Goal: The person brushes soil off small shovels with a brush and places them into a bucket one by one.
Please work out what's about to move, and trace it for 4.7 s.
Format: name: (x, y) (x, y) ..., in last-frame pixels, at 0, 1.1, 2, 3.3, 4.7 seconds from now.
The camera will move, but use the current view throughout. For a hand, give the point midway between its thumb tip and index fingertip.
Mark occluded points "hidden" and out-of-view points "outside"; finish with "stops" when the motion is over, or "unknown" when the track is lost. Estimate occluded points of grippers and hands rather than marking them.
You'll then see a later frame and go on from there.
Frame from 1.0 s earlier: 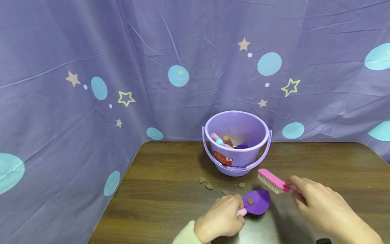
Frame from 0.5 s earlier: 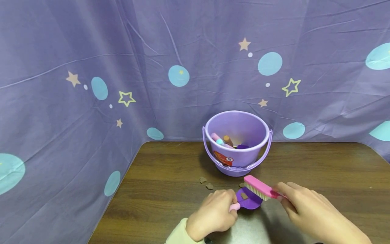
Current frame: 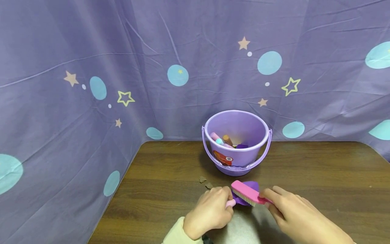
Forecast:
pink brush: (253, 196) (263, 191) (248, 194) (273, 180) (263, 188)
right hand: (262, 207) (269, 200) (256, 208) (280, 191) (272, 195)

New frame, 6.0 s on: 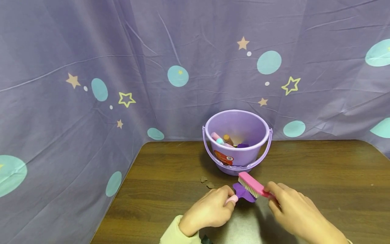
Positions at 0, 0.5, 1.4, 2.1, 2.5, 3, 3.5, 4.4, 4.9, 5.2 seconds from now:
pink brush: (258, 188) (262, 187) (264, 186) (252, 191) (251, 190) (256, 186) (262, 185) (269, 185) stops
right hand: (264, 198) (267, 197) (272, 195) (260, 201) (260, 202) (263, 198) (268, 196) (278, 198) (278, 197) (277, 195)

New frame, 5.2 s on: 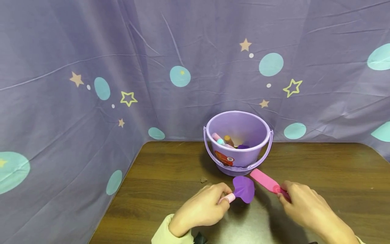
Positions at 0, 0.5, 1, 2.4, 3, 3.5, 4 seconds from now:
purple shovel with pink handle: (241, 191) (241, 191) (242, 188) (239, 168) (239, 147) (249, 132) (252, 126)
pink brush: (270, 184) (275, 188) (278, 179) (290, 177) (287, 181) (286, 186) (287, 187)
left hand: (225, 199) (224, 200) (225, 198) (224, 183) (226, 159) (235, 139) (235, 133)
right hand: (277, 196) (283, 199) (286, 192) (296, 188) (288, 194) (284, 196) (285, 198)

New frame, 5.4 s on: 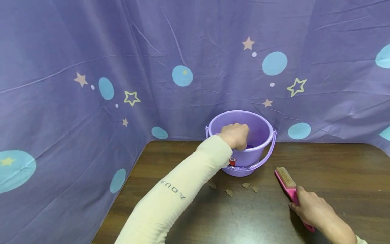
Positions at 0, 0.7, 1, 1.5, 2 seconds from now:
left hand: (237, 143) (237, 142) (239, 144) (239, 140) (225, 139)

